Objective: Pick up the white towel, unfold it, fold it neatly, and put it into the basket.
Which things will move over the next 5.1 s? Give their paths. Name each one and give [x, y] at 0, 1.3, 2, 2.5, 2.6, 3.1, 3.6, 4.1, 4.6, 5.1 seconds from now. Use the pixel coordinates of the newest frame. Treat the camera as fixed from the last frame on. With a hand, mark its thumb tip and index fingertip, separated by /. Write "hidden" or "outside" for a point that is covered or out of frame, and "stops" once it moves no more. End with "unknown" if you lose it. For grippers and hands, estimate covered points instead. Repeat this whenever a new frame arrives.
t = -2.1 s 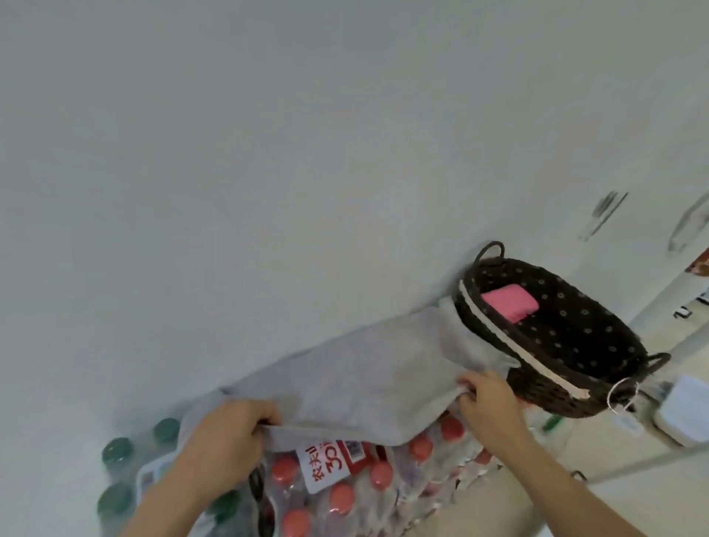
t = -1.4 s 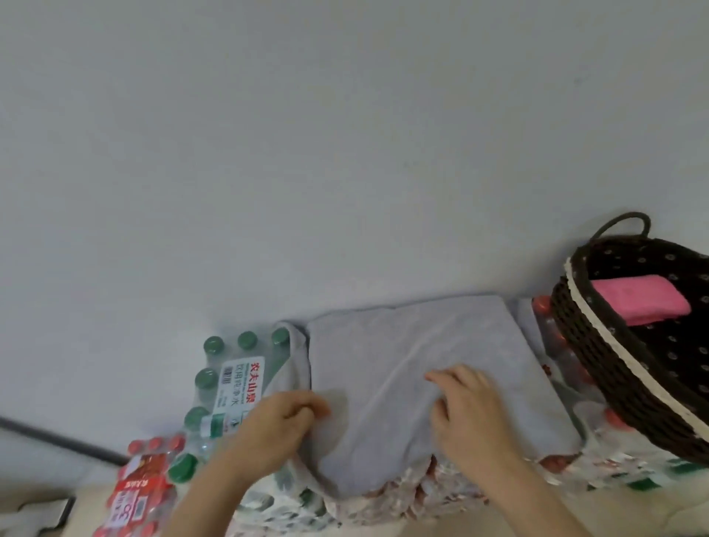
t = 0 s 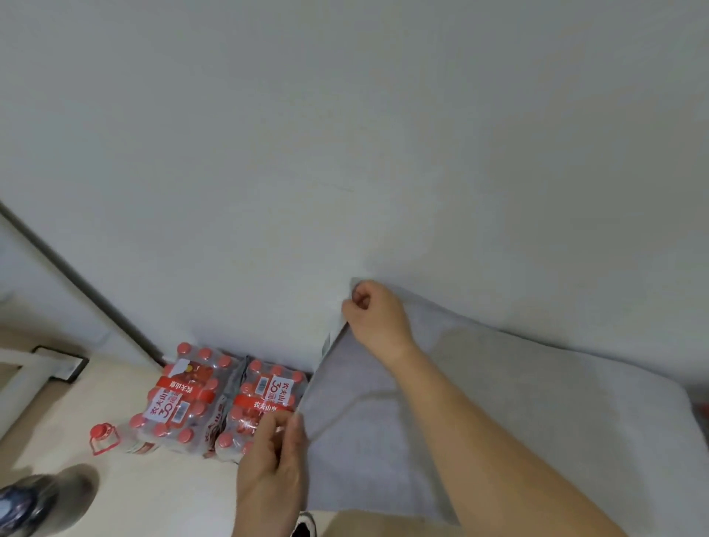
gray-white yoga towel: [521, 415] [538, 425] [577, 444] [541, 446] [540, 447] [580, 459] [468, 437] [425, 385] [413, 399] [424, 390]
left hand: [300, 415]/[307, 431] outside outside outside outside outside [441, 488]/[433, 444] [305, 470]/[306, 439] [315, 469]/[317, 473] [334, 428]/[339, 454]
right hand: [347, 304]/[350, 311] outside outside [702, 436]/[678, 420] [704, 432]/[680, 409] outside/[697, 326] [407, 325]/[403, 305] [321, 352]/[321, 306] [333, 482]/[327, 429] [364, 419]/[365, 430]

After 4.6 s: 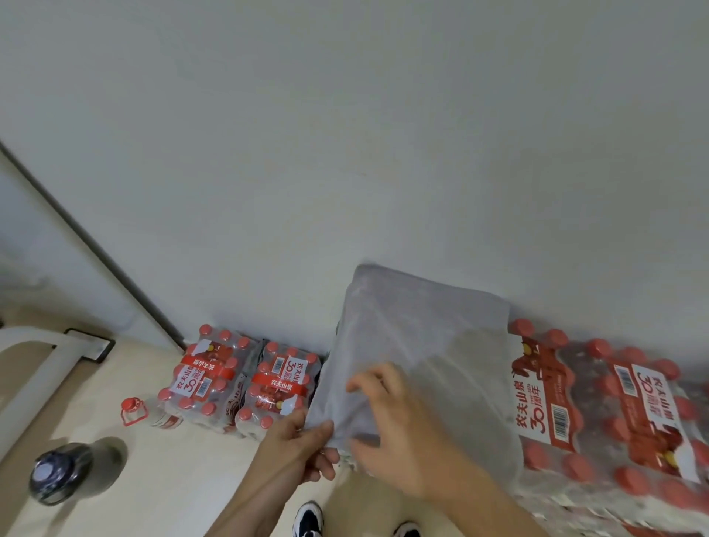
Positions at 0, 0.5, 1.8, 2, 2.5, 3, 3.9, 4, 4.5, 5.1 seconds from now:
gray-white yoga towel: [421, 365] [432, 353] [470, 372] [484, 349] [652, 334] outside [628, 422] [631, 425] outside outside
left hand: [333, 425]/[334, 429] [351, 384]/[355, 407] [408, 295]/[420, 291] [401, 261]/[409, 251] [547, 195]/[580, 173] outside [533, 471]/[592, 457] [547, 479]/[599, 493] [687, 474]/outside outside
right hand: [349, 434]/[344, 388] [377, 379]/[378, 388] [499, 419]/[492, 407] [590, 409]/[587, 399] outside outside outside outside [701, 472]/[686, 471] outside

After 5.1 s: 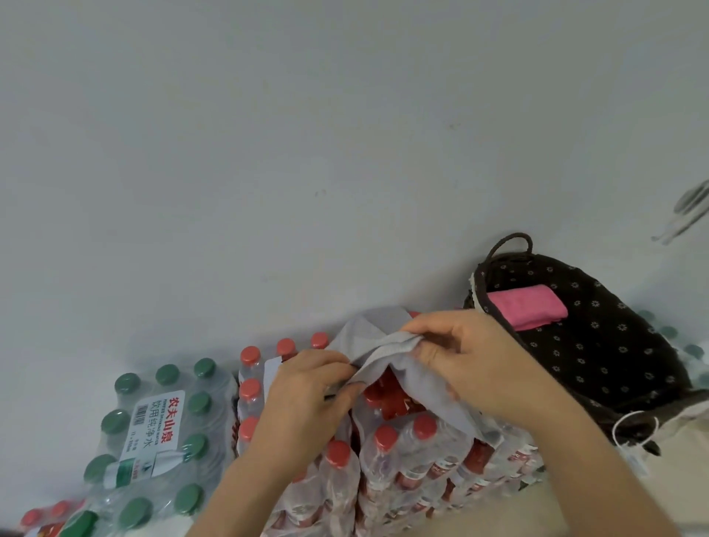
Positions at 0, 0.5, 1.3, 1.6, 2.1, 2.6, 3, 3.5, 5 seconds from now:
gray-white yoga towel: [393, 357] [416, 303] [331, 225] [334, 371] [328, 443] [333, 424] [338, 395] [335, 398] [338, 379]
left hand: [364, 386]/[359, 388] [315, 312]/[310, 334] [183, 215]/[184, 197] [227, 457]/[244, 442] outside [221, 450]/[244, 440] [236, 362]/[246, 350] [243, 368]/[252, 356] [238, 464]/[253, 436]
right hand: [408, 340]/[389, 337] [459, 219]/[456, 246] [457, 151]/[447, 167] [440, 374]/[430, 379] [469, 487]/[455, 486] [453, 420]/[443, 430] [418, 342]/[415, 353] [408, 361]/[401, 337] [440, 402]/[434, 394]

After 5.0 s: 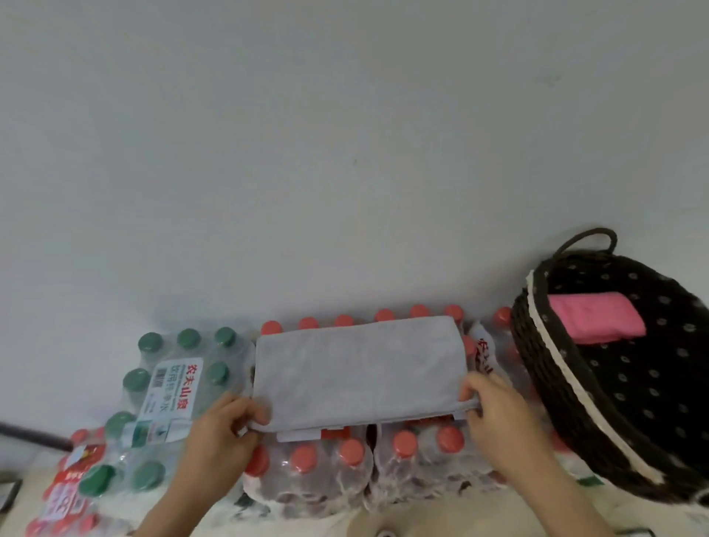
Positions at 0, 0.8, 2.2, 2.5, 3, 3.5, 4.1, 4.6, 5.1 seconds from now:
gray-white yoga towel: [360, 373] [354, 380] [280, 344] [302, 365] [312, 375] [321, 401] [326, 413] [328, 413] [315, 407]
left hand: [249, 444]/[266, 421] [313, 381]/[278, 357] [313, 391]/[324, 348] [308, 444]/[311, 373] [288, 422]/[301, 390] [331, 396]/[315, 397] [321, 348]/[313, 354] [328, 357]/[323, 341] [311, 363]/[310, 347]
right hand: [473, 416]/[467, 408] [370, 381]/[379, 347] [293, 337]/[287, 347] [321, 356]/[308, 343] [340, 361]/[346, 338] [344, 362]/[347, 361] [352, 357]/[350, 352] [349, 358]/[348, 332] [329, 392]/[342, 382]

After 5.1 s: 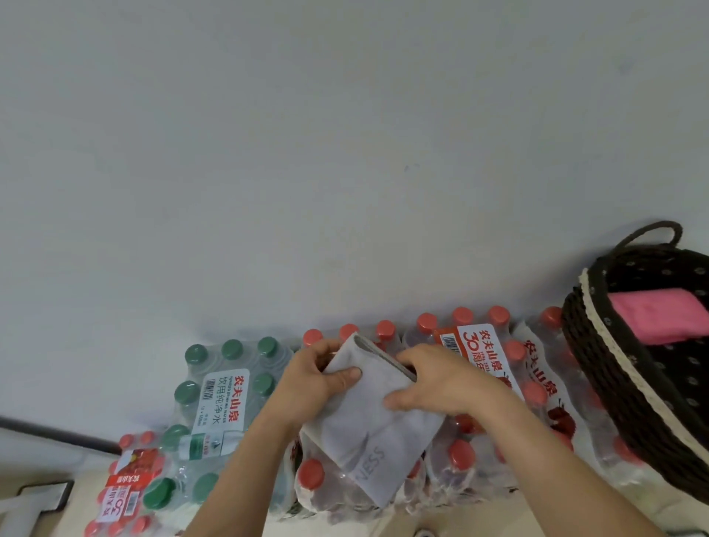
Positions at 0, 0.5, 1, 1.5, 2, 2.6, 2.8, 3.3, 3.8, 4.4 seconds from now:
gray-white yoga towel: [369, 419] [337, 344] [348, 389] [349, 409] [349, 411] [347, 408] [349, 404] [350, 412] [342, 399] [351, 422]
left hand: [362, 374]/[358, 356] [301, 368]/[316, 358] [365, 476]/[358, 410] [338, 465]/[347, 421] [339, 471]/[353, 432] [314, 389]/[311, 396] [314, 379]/[308, 404] [317, 387]/[313, 395] [318, 435]/[318, 401] [329, 434]/[305, 411]
right hand: [383, 403]/[394, 392] [387, 371]/[368, 356] [382, 444]/[368, 409] [386, 473]/[363, 398] [384, 462]/[365, 442] [372, 380]/[367, 375] [371, 373]/[370, 372] [374, 398]/[377, 380] [400, 399]/[375, 389] [368, 435]/[380, 366]

